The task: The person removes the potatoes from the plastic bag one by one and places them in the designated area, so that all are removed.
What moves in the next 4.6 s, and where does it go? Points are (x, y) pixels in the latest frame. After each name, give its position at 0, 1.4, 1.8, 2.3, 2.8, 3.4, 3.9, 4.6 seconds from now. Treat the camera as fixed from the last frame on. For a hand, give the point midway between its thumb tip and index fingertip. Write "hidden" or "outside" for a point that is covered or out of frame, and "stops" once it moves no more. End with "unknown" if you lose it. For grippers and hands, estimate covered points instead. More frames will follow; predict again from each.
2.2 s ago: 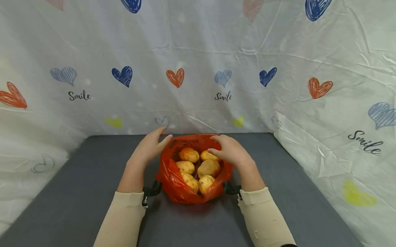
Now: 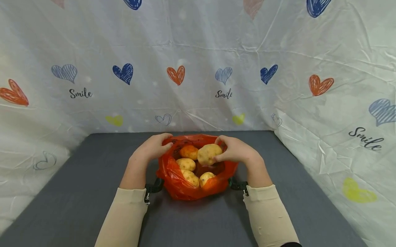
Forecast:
yellow potato: (209, 154) (250, 139) (251, 142) (245, 151) stops
right hand: (213, 153) (253, 139) (255, 143) (249, 149) (246, 151) (248, 150) (241, 134) (214, 158)

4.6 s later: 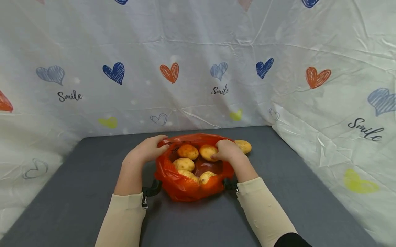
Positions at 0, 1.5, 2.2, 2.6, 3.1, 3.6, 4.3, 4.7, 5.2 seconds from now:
yellow potato: (209, 153) (216, 140) (237, 133) (248, 134) (257, 138) (260, 145) stops
right hand: (213, 157) (221, 139) (242, 131) (254, 133) (263, 138) (266, 143) (267, 145) (267, 137) (248, 128)

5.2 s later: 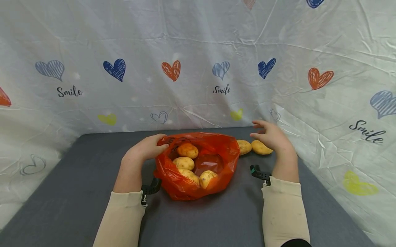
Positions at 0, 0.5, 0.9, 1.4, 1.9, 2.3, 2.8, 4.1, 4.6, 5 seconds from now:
red plastic bag: (196, 167) (196, 167) (195, 167) (195, 167) (194, 166) (195, 167) (195, 167) (183, 164) stops
yellow potato: (209, 179) (209, 179) (209, 179) (207, 176) (206, 172) (211, 164) (230, 148) (244, 162) stops
left hand: (166, 141) (167, 142) (167, 142) (167, 142) (168, 143) (168, 142) (158, 139) (139, 136) unknown
right hand: (249, 128) (226, 138) (204, 163) (201, 182) (203, 175) (209, 160) (231, 147) (246, 160) (249, 157) (249, 158)

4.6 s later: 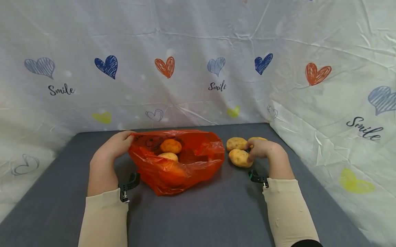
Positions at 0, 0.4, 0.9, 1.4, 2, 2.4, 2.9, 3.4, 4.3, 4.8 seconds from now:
yellow potato: (175, 176) (175, 176) (175, 176) (175, 176) (175, 176) (175, 176) (172, 173) (179, 162) (216, 143) (246, 144)
right hand: (244, 155) (244, 156) (245, 148) (222, 136) (197, 147) (182, 166) (176, 178) (185, 161) (222, 142) (250, 141)

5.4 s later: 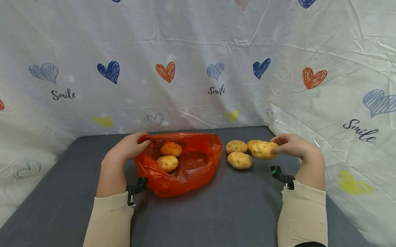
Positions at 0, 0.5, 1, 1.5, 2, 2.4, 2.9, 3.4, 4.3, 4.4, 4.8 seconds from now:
yellow potato: (265, 150) (266, 158) (263, 159) (264, 159) (266, 159) (265, 159) (260, 159) stops
right hand: (268, 148) (271, 155) (269, 154) (268, 149) (267, 148) (264, 157) (260, 155) (254, 140) (187, 152) (182, 158) (173, 171)

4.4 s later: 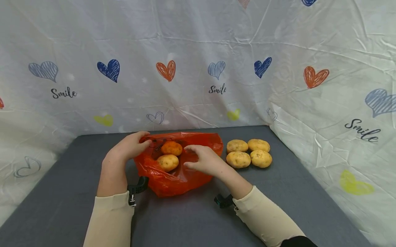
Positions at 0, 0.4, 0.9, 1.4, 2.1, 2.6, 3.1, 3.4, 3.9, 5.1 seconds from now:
yellow potato: (168, 163) (168, 163) (170, 165) (172, 169) (184, 166) (204, 154) (225, 160) (241, 170) (241, 177) (243, 176)
right hand: (183, 157) (173, 170) (174, 172) (173, 173) (187, 163) (208, 151) (231, 156) (245, 164) (244, 172) (229, 152)

